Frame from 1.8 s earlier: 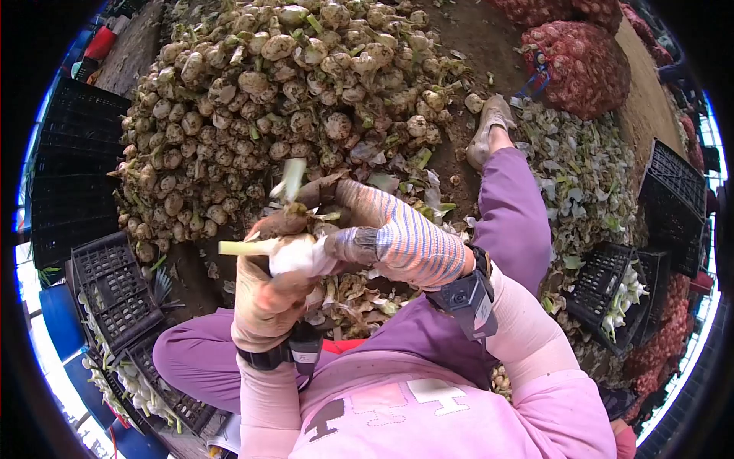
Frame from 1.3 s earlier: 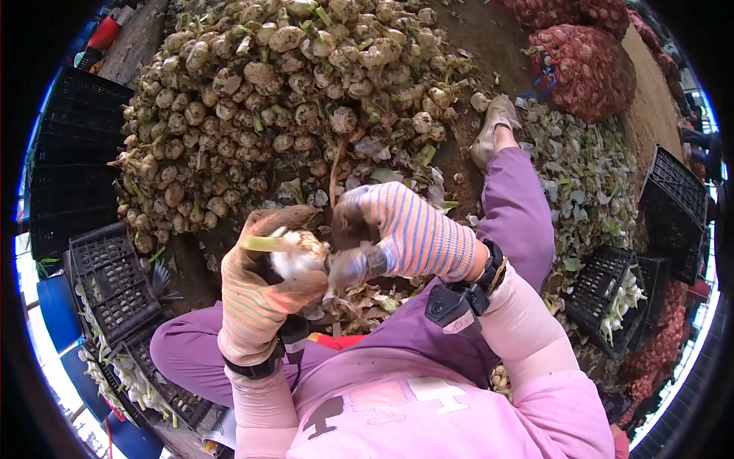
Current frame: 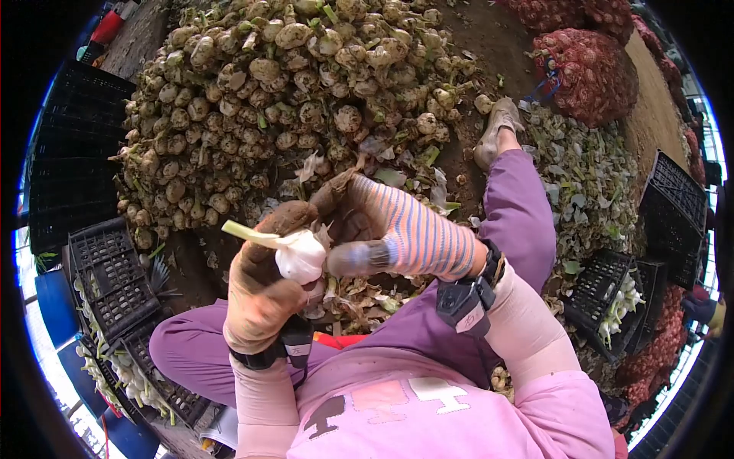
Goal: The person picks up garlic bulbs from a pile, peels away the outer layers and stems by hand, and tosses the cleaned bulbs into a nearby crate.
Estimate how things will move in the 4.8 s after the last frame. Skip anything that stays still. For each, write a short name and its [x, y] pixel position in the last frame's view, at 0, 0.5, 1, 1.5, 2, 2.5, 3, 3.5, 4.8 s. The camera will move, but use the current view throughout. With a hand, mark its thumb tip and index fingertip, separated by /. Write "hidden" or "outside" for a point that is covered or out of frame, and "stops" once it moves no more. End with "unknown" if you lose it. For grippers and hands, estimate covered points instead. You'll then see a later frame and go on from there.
garlic bulb: [299, 255] [287, 245] [293, 239] [283, 227] [283, 215] [275, 211] [243, 218] hidden hidden
left hand: [312, 291]/[305, 206] [334, 256]/[274, 190] [309, 262]/[272, 190] [258, 243]/[270, 195] [275, 231]/[263, 201] [261, 224]/[257, 203] [212, 226]/[227, 200] [66, 304]/[69, 290] [336, 225]/[310, 158]
right hand: [334, 261]/[320, 222] [325, 244]/[319, 226] [323, 226]/[317, 221] [325, 201]/[317, 196] [315, 206]/[313, 196] [286, 244]/[300, 221] [303, 214]/[310, 202] [304, 237]/[326, 224] [337, 178]/[318, 194]

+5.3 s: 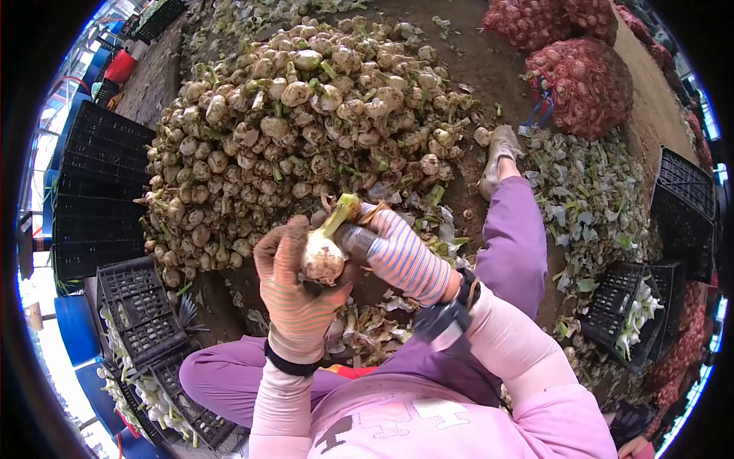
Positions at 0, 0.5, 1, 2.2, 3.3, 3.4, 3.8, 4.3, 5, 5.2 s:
garlic bulb: [323, 255] [305, 253] [299, 243] [317, 280] [278, 273] [293, 280] hidden hidden hidden hidden
left hand: [348, 259]/[299, 221] [269, 231]/[315, 215] [289, 238]/[291, 217] [314, 265]/[333, 245] [252, 278]/[271, 260] [257, 285]/[277, 265] [122, 375]/[129, 345] [334, 219]/[335, 209] [352, 281]/[341, 245] [349, 279]/[341, 243]
right hand: [338, 236]/[323, 232] [352, 251]/[327, 246] [331, 239]/[317, 225] [343, 296]/[344, 260] [300, 294]/[291, 278] [306, 259]/[304, 253] [345, 331]/[346, 312] [378, 251]/[373, 240] [345, 254]/[340, 264] [348, 253]/[341, 259]

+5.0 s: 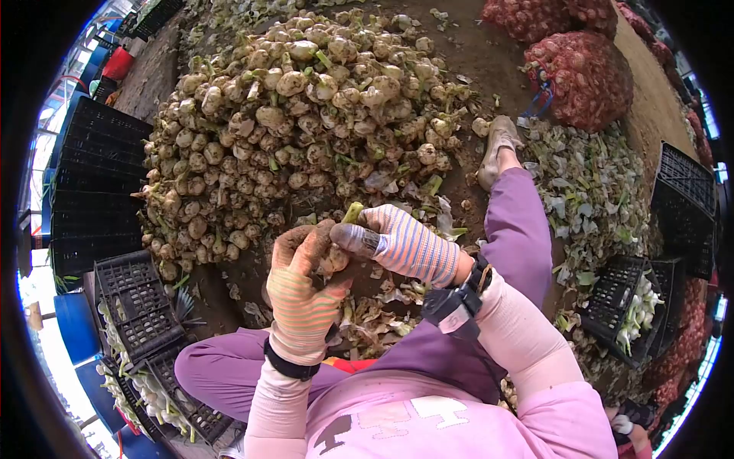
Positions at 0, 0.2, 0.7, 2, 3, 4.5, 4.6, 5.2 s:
garlic bulb: [334, 252] [332, 251] [326, 255] [297, 237] [254, 240] [273, 267] [234, 258] [272, 254]
left hand: [345, 268]/[333, 229] [343, 266]/[333, 227] [339, 267]/[323, 226] [264, 224]/[291, 197] [222, 238]/[247, 214] [253, 268]/[262, 249] [235, 268]/[245, 243] [252, 261]/[264, 245]
right hand: [337, 238]/[332, 250] [340, 237]/[333, 244] [326, 243]/[321, 251] [327, 237]/[310, 232] [345, 238]/[323, 235] [307, 271]/[298, 270] [312, 254]/[296, 247] [297, 220]/[291, 215]

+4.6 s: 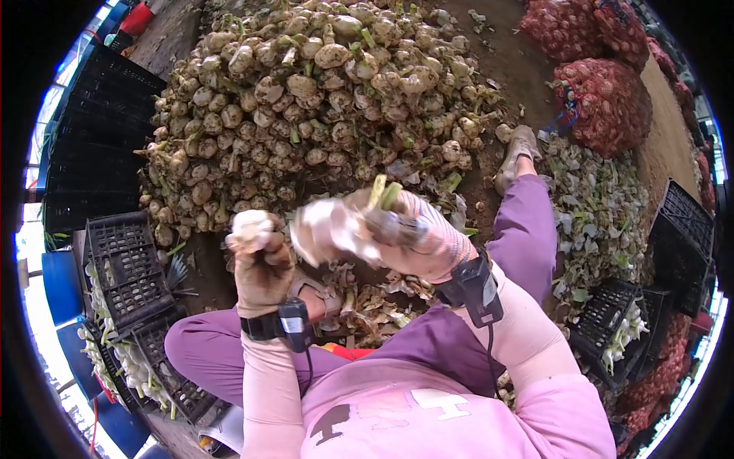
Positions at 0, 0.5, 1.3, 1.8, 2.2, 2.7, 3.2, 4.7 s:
garlic bulb: [252, 229] [300, 231] hidden hidden hidden hidden hidden hidden
garlic bulb: hidden hidden hidden [383, 208] [378, 233] [380, 245] [359, 224] [358, 214]
left hand: [253, 241]/[265, 215] [279, 236]/[292, 220] [359, 179]/[353, 168] [398, 211]/[396, 174] [386, 256]/[382, 204] [401, 256]/[380, 205] [347, 233]/[339, 206] [374, 212]/[326, 153]
right hand: [366, 236]/[341, 227] [345, 197]/[333, 191] [394, 293]/[396, 282] [410, 244]/[415, 228] [393, 224]/[373, 225] [394, 215]/[374, 209] [396, 220]/[375, 218] [366, 206]/[351, 192]

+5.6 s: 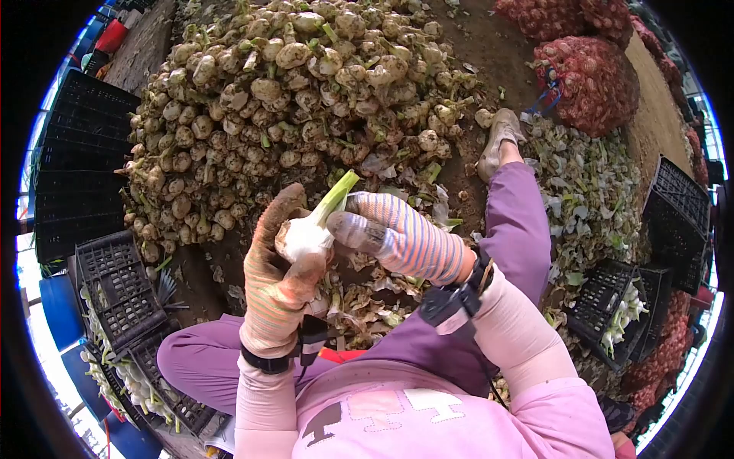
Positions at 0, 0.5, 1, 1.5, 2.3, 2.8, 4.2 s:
garlic bulb: [305, 239] [288, 243] [314, 259] [261, 225] [274, 225] [180, 256] hidden
left hand: [338, 259]/[303, 197] [250, 216]/[317, 184] [255, 238]/[280, 234] [219, 222]/[235, 213] [224, 235]/[240, 225] [151, 280]/[160, 268] [361, 218]/[346, 182]
right hand: [368, 238]/[335, 217] [330, 225]/[309, 217] [339, 213]/[336, 207] [331, 231]/[312, 176] [305, 212]/[306, 190] [331, 231]/[312, 227] [342, 230]/[352, 221]

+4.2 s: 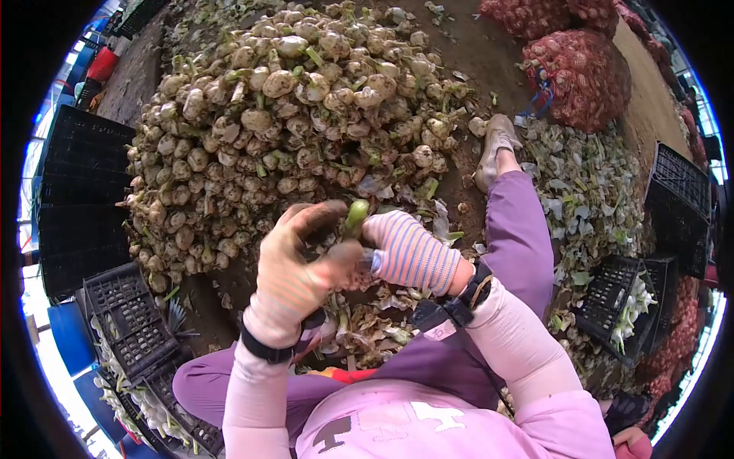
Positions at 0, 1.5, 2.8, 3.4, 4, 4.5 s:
garlic bulb: [344, 244] [307, 268] hidden hidden hidden hidden
garlic bulb: hidden hidden hidden [315, 199] [320, 286] [304, 284]
left hand: [357, 253]/[340, 218] [307, 260]/[297, 246] [216, 251]/[207, 232] [315, 199]/[309, 184] [357, 302]/[318, 256] [269, 262]/[328, 230]
right hand: [340, 266]/[350, 253] [335, 266]/[317, 263] [360, 313]/[354, 292] [360, 235]/[355, 213] [345, 275]/[326, 267] [353, 268]/[324, 254]

